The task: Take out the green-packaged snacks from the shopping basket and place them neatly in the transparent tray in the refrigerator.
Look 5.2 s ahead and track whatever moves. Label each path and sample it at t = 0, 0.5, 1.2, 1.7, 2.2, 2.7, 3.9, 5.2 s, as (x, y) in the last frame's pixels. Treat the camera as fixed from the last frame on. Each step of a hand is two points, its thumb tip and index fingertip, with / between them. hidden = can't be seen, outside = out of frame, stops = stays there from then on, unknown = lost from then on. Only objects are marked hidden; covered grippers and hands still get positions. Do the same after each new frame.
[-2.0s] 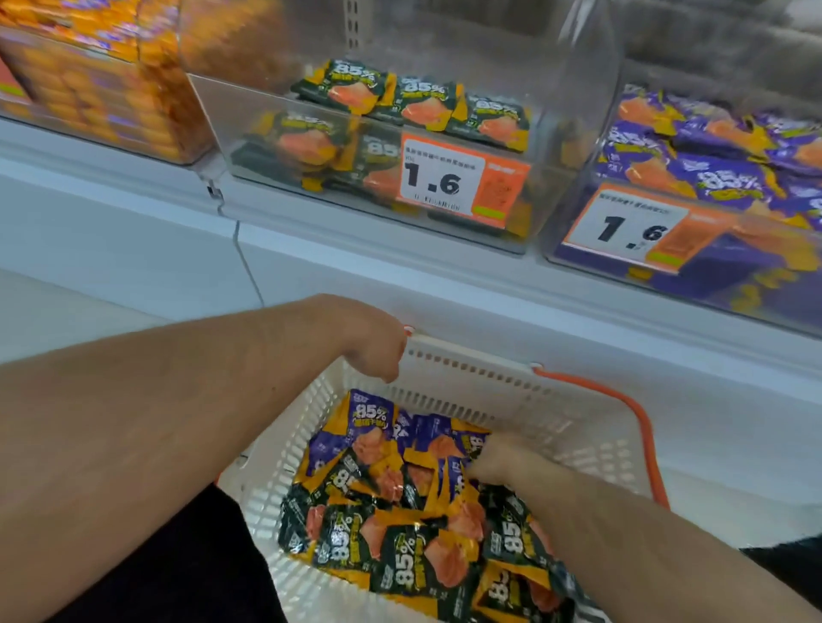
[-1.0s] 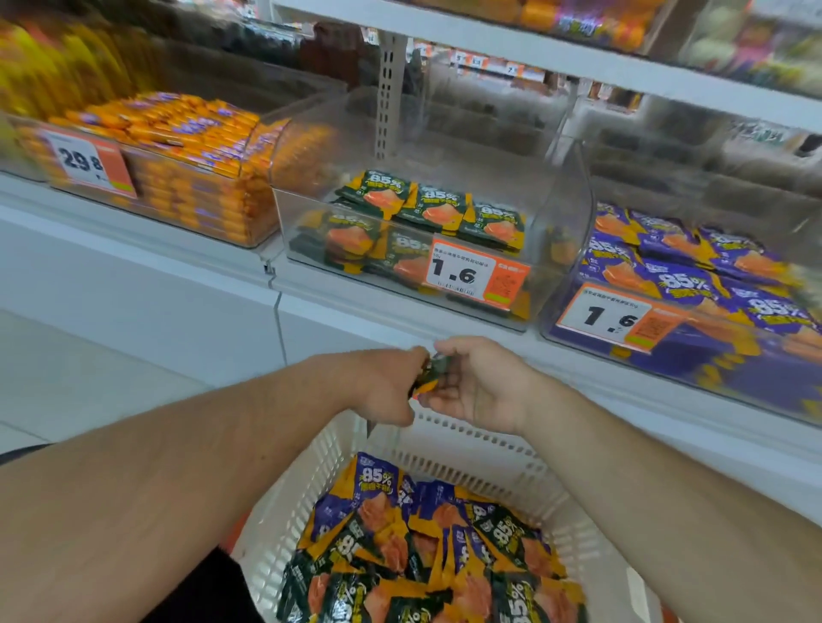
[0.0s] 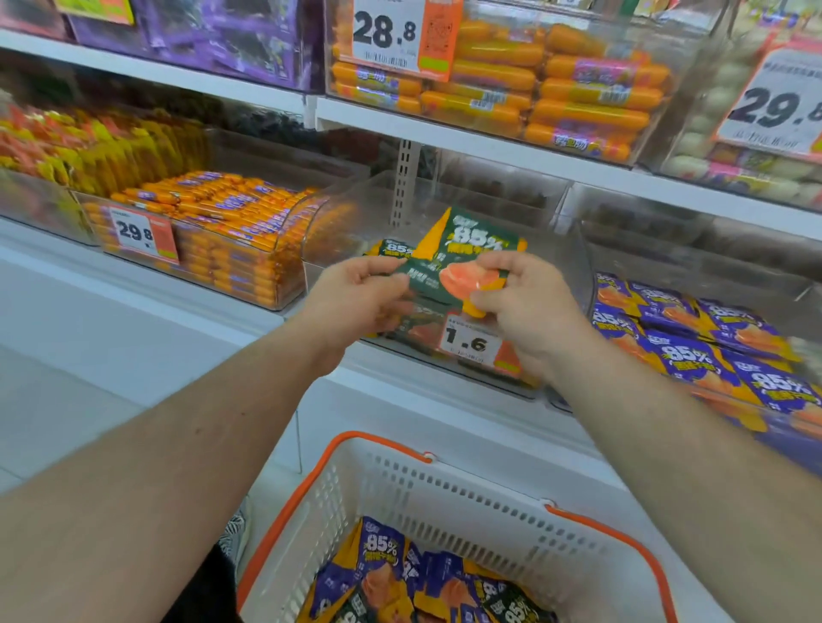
green snack packet: (460, 261) (430, 300) (423, 318) stops
green snack packet: outside outside outside outside outside (475, 526) (517, 272) hidden
left hand: (407, 281)/(412, 270) (370, 295)/(376, 273) (412, 424)/(426, 430) (434, 497)/(436, 506) (449, 493)/(454, 500) (433, 459)/(419, 425) (418, 313)/(426, 273) (446, 390)/(457, 381)
right hand: (467, 300)/(473, 263) (445, 315)/(445, 320) (447, 319)/(442, 324) (497, 587)/(505, 600) outside (459, 473)/(467, 471) (524, 274)/(518, 272) (489, 323)/(493, 316)

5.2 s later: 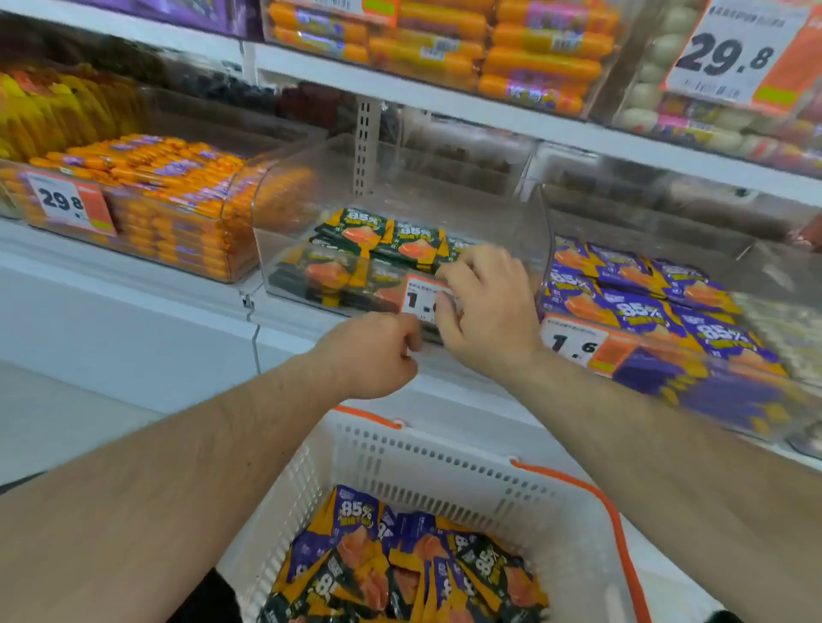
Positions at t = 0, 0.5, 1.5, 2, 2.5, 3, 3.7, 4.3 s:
green snack packet: (496, 568) (487, 574) (386, 461) (340, 325) (372, 208) (342, 222) (351, 209) (355, 224)
left hand: (408, 355)/(419, 346) (416, 451)/(418, 448) (435, 456)/(396, 444) (332, 329)/(354, 313) (324, 254)/(317, 212) (323, 278)/(319, 234) (327, 256)/(336, 239) (362, 453)/(362, 445)
right hand: (448, 285)/(453, 278) (461, 535)/(460, 534) (394, 411)/(381, 433) (387, 364)/(394, 350) (401, 220)/(392, 202) (348, 228)/(361, 227) (350, 216)/(367, 235) (395, 415)/(398, 430)

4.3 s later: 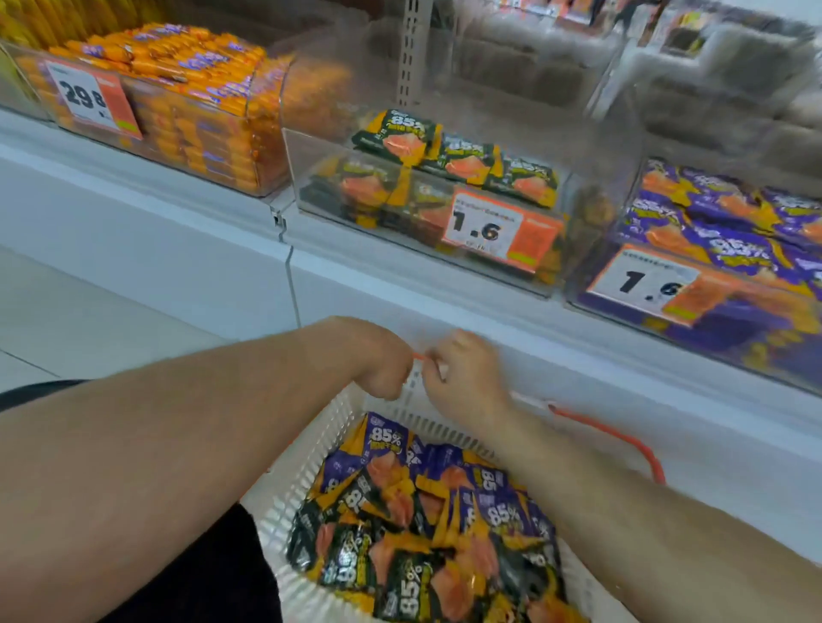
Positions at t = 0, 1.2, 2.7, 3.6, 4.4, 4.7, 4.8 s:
green snack packet: (429, 587) (423, 440) (461, 148) stops
green snack packet: hidden (462, 588) hidden hidden (410, 588) (372, 526) (378, 510)
left hand: (394, 385)/(395, 378) (395, 339)/(390, 321) (370, 200)/(382, 126) (409, 278)/(423, 254) (378, 407)/(382, 393) (383, 400)/(381, 390) (385, 391)/(380, 379)
right hand: (430, 350)/(432, 366) (432, 422)/(444, 421) (476, 162)/(478, 161) (440, 169)/(431, 175) (385, 580)/(398, 518) (404, 516)/(401, 509) (410, 494)/(409, 487)

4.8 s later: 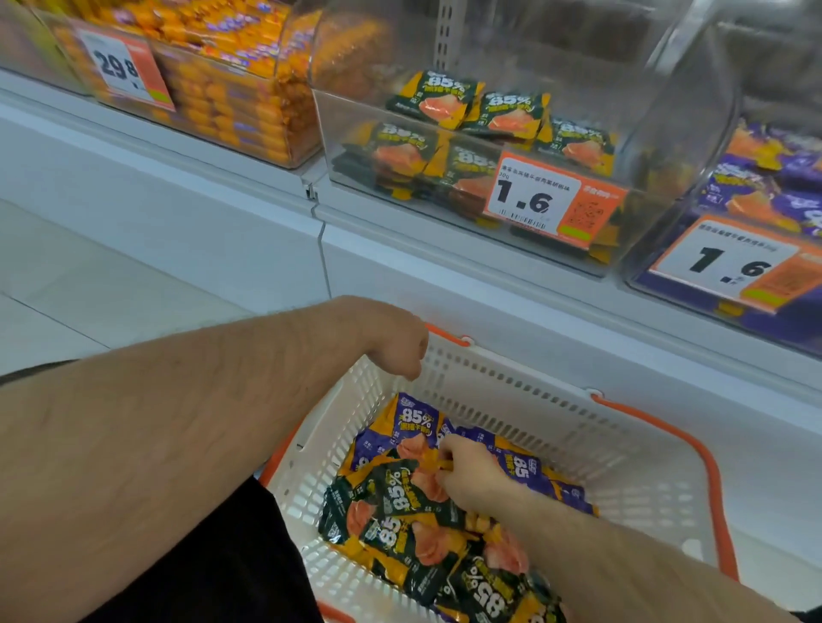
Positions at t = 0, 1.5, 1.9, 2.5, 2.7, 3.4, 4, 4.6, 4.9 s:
green snack packet: (411, 488) hidden hidden (567, 126) (571, 129) (581, 137) stops
green snack packet: (492, 578) (492, 578) (492, 578) (492, 578) (492, 578) (492, 578) (499, 514) (428, 228) (408, 150)
left hand: (420, 370)/(414, 357) (470, 102)/(457, 148) (470, 103)/(453, 155) (485, 98)/(475, 134) (519, 136)/(483, 171) (461, 398)/(449, 398) (472, 342)/(465, 338) (396, 204)/(399, 198) (380, 93)/(363, 76)

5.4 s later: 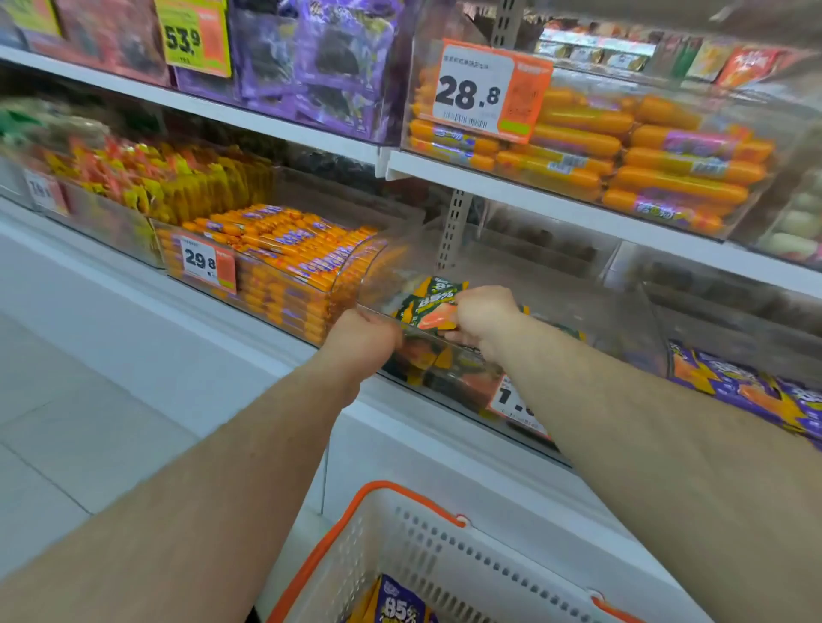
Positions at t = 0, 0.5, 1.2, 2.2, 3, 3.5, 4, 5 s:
green snack packet: (430, 308) (410, 318) (413, 330) stops
green snack packet: hidden hidden hidden outside (476, 387) (494, 338) (476, 357) (477, 356)
left hand: (392, 334)/(391, 335) (410, 352)/(405, 353) (398, 565)/(387, 556) (413, 560)/(399, 544) (442, 324)/(441, 344) (420, 370)/(438, 313) (424, 374)/(437, 313) (424, 378)/(435, 315)
right hand: (453, 307)/(443, 305) (420, 304)/(439, 310) (432, 593)/(422, 598) outside (522, 424)/(510, 395) (528, 334)/(521, 330) (513, 358)/(507, 362) (496, 353)/(502, 356)

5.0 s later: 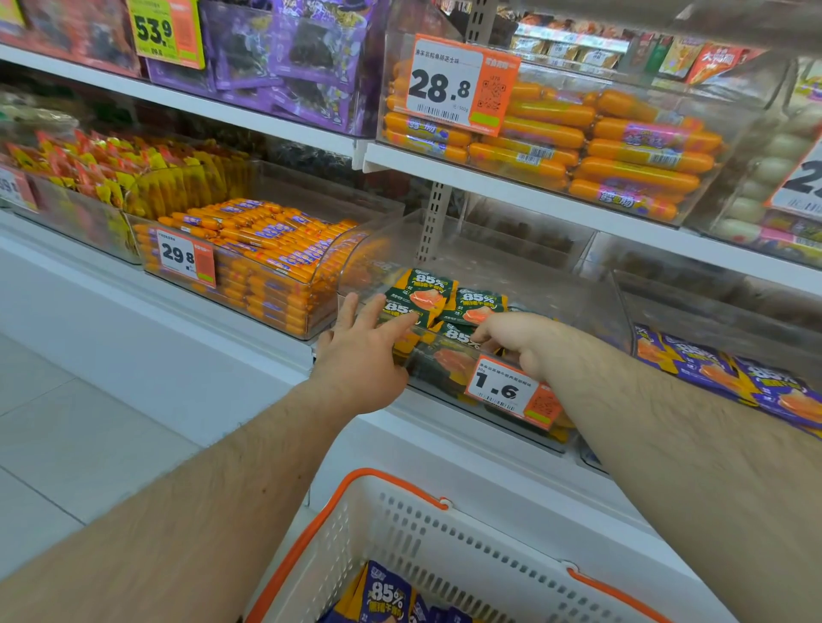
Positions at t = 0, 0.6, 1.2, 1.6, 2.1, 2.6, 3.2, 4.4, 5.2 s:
green snack packet: hidden hidden outside outside (466, 474) (541, 305) (537, 353) hidden hidden
left hand: (405, 365)/(415, 305) (425, 476)/(425, 467) (388, 568)/(383, 557) (405, 542)/(401, 526) (427, 415)/(400, 428) (461, 323)/(458, 303) (456, 378)/(462, 323) (438, 552)/(420, 551) (443, 569)/(438, 563)
right hand: (474, 340)/(480, 344) (461, 370)/(457, 368) outside outside (490, 469)/(496, 457) (565, 316)/(556, 300) (546, 342)/(544, 349) (479, 560)/(480, 573) outside

